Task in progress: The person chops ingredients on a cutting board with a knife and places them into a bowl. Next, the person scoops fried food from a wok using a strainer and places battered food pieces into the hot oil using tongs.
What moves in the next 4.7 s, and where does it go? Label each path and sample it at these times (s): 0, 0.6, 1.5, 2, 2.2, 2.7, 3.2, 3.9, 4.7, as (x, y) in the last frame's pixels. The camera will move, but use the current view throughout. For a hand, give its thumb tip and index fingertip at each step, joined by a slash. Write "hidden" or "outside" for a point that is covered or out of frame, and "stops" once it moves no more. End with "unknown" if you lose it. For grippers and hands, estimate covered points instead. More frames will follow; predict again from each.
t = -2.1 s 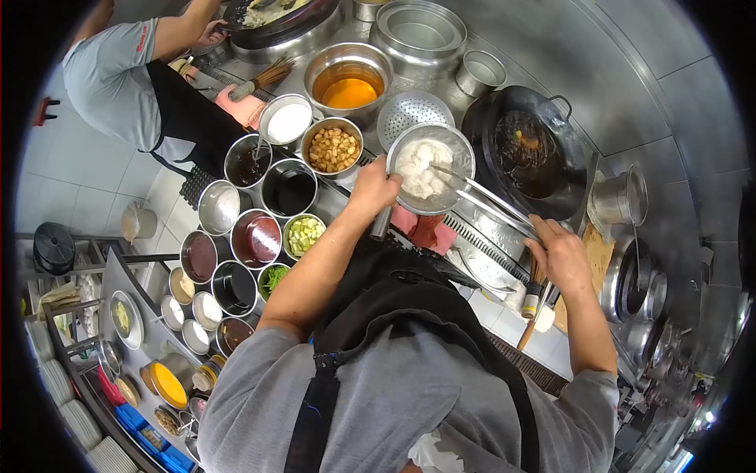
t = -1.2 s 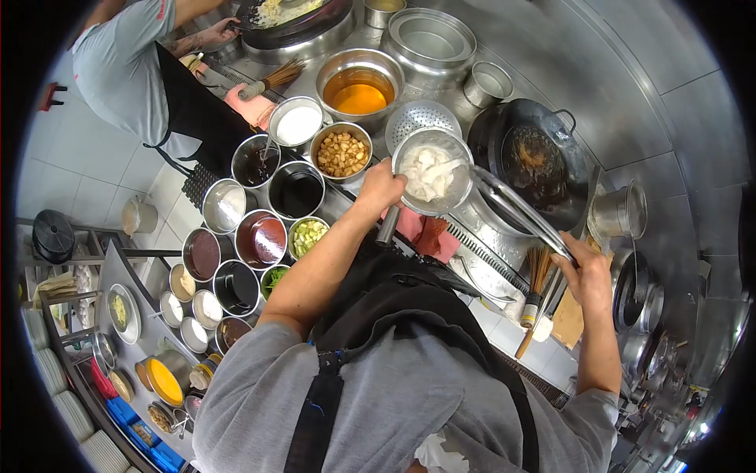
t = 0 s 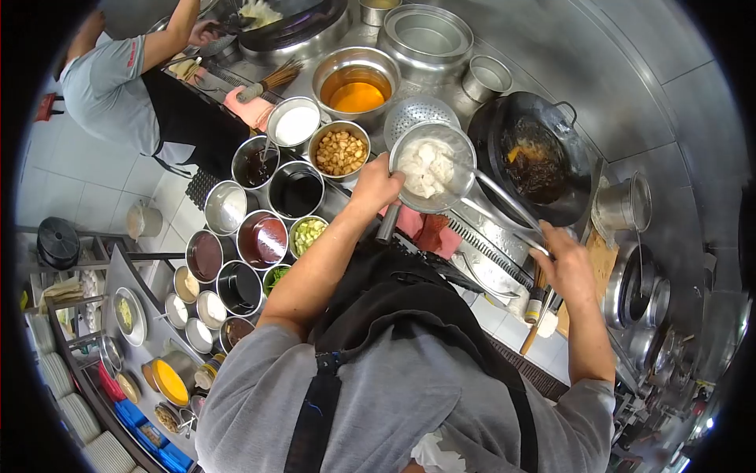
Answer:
steel mixing bowl: (432, 168) (436, 177) (442, 173) (444, 178) (442, 177) (444, 186) (431, 174) (445, 181) (479, 193)
long metal tongs: (499, 208) (515, 196) (529, 197) (529, 210) (553, 195) (563, 174) (495, 205) (562, 202) (584, 198)
battered food piece: hidden hidden hidden (466, 164) (492, 149) (514, 153) hidden hidden hidden
left hand: (400, 171)/(397, 166) (403, 178)/(400, 170) (409, 173)/(407, 168) (407, 177)/(407, 167) (409, 176)/(408, 168) (416, 184)/(415, 177) (396, 178)/(395, 171) (417, 182)/(418, 176) (456, 203)/(452, 191)
right hand: (537, 249)/(545, 221) (553, 243)/(559, 219) (561, 245)/(570, 222) (560, 253)/(566, 233) (581, 253)/(589, 233) (573, 205)/(581, 196) (534, 248)/(542, 221) (583, 259)/(593, 241) (597, 232)/(603, 218)

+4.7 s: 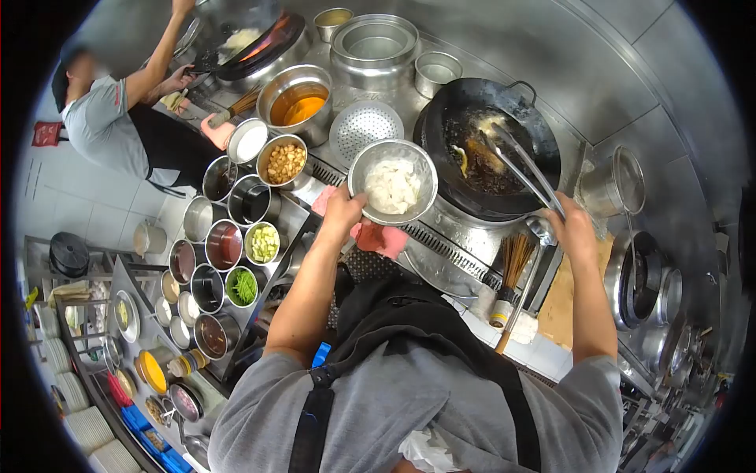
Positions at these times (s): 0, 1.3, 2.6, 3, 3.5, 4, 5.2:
steel mixing bowl: (393, 182) (393, 190) (395, 192) (390, 190) (371, 193) (391, 189) (365, 194)
long metal tongs: (526, 171) (554, 195) (465, 230) (531, 197) (531, 187) (444, 234) (474, 193)
battered food piece: hidden hidden (399, 190) (462, 145) hidden hidden hidden
left hand: (365, 195)/(367, 184) (361, 196)/(365, 185) (360, 200)/(363, 187) (360, 197)/(365, 185) (339, 203)/(344, 192) (357, 199)/(359, 189) (333, 204)/(336, 193)
right hand: (549, 210)/(557, 192) (571, 233)/(580, 221) (506, 273)/(513, 249) (561, 253)/(572, 230) (549, 230)/(561, 215) (489, 275)/(495, 249) (512, 245)/(524, 220)

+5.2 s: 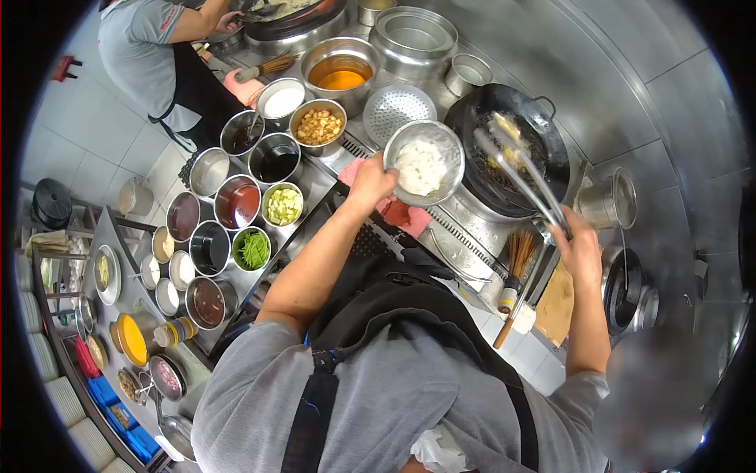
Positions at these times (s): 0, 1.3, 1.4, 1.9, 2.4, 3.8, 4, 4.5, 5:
steel mixing bowl: (424, 163) (419, 163) (417, 160) (431, 160) (430, 167) (440, 165) (444, 166) (419, 171) (427, 159)
long metal tongs: (526, 177) (530, 155) (510, 161) (487, 205) (563, 181) (537, 186) (558, 175) (568, 145) (512, 181)
battered food piece: hidden hidden hidden (430, 171) (509, 138) hidden hidden hidden hidden
battered food piece: hidden hidden hidden hidden hidden (480, 134) (501, 130) (537, 131) hidden
left hand: (392, 166)/(392, 158) (389, 166)/(388, 158) (388, 165)/(387, 157) (398, 165)/(399, 155) (404, 171)/(404, 162) (410, 166)/(411, 160) (415, 169)/(417, 161) (391, 175)/(392, 163) (398, 164)/(398, 155)
right hand: (554, 224)/(563, 205) (545, 187)/(553, 177) (538, 205)/(547, 187) (526, 242)/(529, 221) (584, 225)/(589, 210) (565, 236)/(572, 217) (580, 223)/(587, 208) (576, 170)/(583, 170) (544, 221)/(552, 199)

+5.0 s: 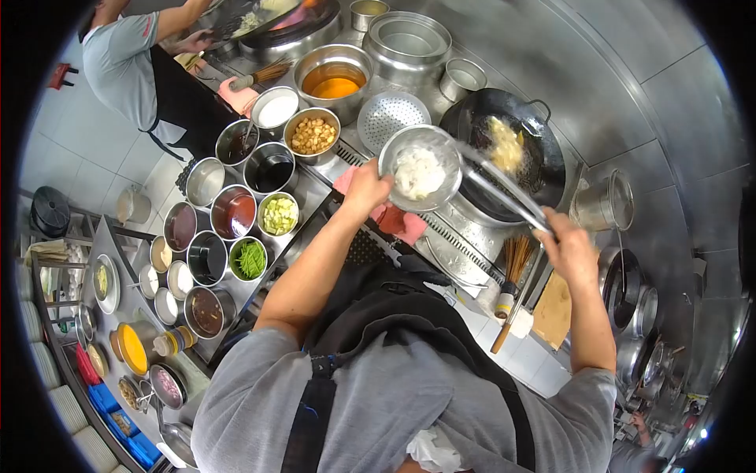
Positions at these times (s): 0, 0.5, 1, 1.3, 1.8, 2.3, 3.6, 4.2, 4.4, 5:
steel mixing bowl: (421, 168) (437, 176) (428, 178) (425, 180) (424, 179) (445, 185) (438, 177) (421, 176) (422, 178) (417, 168)
long metal tongs: (506, 189) (499, 211) (548, 192) (555, 204) (544, 186) (496, 213) (486, 211) (532, 188) (524, 177) (479, 204)
battered food piece: hidden (444, 172) (490, 145) (526, 177) hidden hidden hidden hidden hidden hidden
left hand: (391, 174)/(391, 165) (402, 180)/(401, 171) (400, 182)/(401, 174) (395, 184)/(397, 176) (391, 183)/(390, 173) (413, 186)/(411, 168) (403, 180)/(400, 169) (393, 180)/(387, 173) (395, 181)/(390, 174) (383, 174)/(380, 163)
right hand: (538, 229)/(546, 206) (534, 249)/(540, 229) (571, 241)/(578, 224) (565, 230)/(572, 224) (566, 232)/(577, 216) (526, 248)/(535, 225) (521, 248)/(528, 224) (556, 228)/(562, 213) (542, 207)/(550, 197) (517, 238)/(522, 211)

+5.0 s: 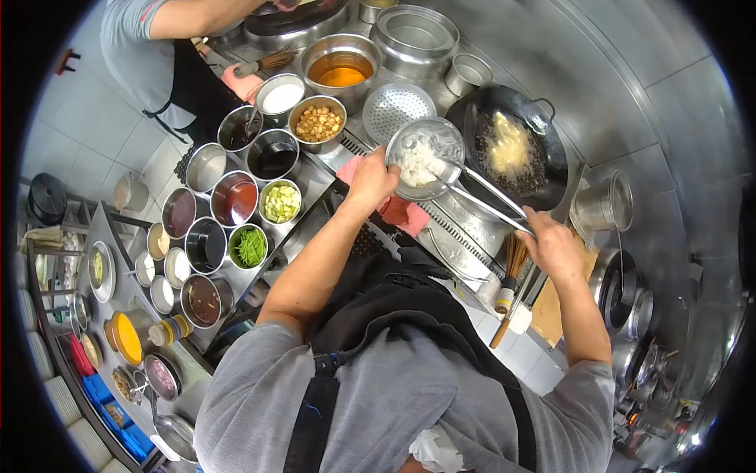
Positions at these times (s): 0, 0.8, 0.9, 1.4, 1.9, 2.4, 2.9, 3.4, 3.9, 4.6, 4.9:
long metal tongs: (487, 196) (522, 184) (516, 192) (492, 203) (520, 175) (500, 189) (506, 179) (545, 198) (501, 201) (550, 178) (564, 184)
battered food piece: hidden hidden hidden (440, 169) (453, 124) hidden hidden hidden hidden hidden hidden
battered food piece: hidden hidden hidden hidden hidden hidden (451, 138) (516, 174) hidden hidden hidden
battered food piece: hidden hidden hidden hidden hidden hidden hidden hidden hidden (492, 133) (533, 150)
left hand: (391, 163)/(388, 152) (403, 168)/(396, 159) (404, 169)/(397, 162) (403, 166)/(396, 156) (403, 159)/(398, 154) (394, 158)/(392, 150) (393, 161)/(391, 152) (402, 164)/(401, 155) (406, 161)/(404, 153) (397, 164)/(394, 159) (397, 168)/(396, 161)
right hand: (523, 231)/(529, 205) (554, 232)/(560, 217) (547, 236)/(555, 217) (528, 239)/(534, 218) (553, 226)/(559, 207) (529, 230)/(537, 209) (541, 225)/(546, 207) (559, 227)/(567, 219) (533, 237)/(539, 219) (571, 226)/(578, 211) (578, 216)/(585, 207)

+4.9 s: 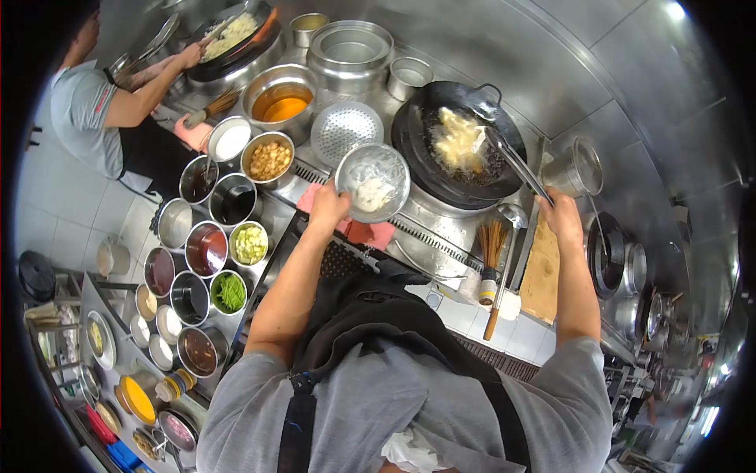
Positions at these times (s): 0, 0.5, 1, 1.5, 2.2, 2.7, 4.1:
steel mixing bowl: (373, 183) (367, 180) (389, 169) (378, 176) (370, 181) (397, 182) (390, 171)
long metal tongs: (519, 166) (535, 131) (428, 199) (485, 172) (524, 157) (451, 209) (447, 204)
left hand: (346, 190)/(346, 183) (339, 188)/(337, 178) (351, 180)/(350, 167) (349, 187)/(346, 179) (343, 190)/(341, 181) (364, 187)/(358, 170) (354, 181)/(349, 168)
right hand: (539, 195)/(545, 183) (552, 161)/(560, 154) (476, 234)/(478, 209) (521, 214)/(524, 196) (543, 192)/(553, 184) (488, 232)/(490, 208) (484, 234)/(489, 211)

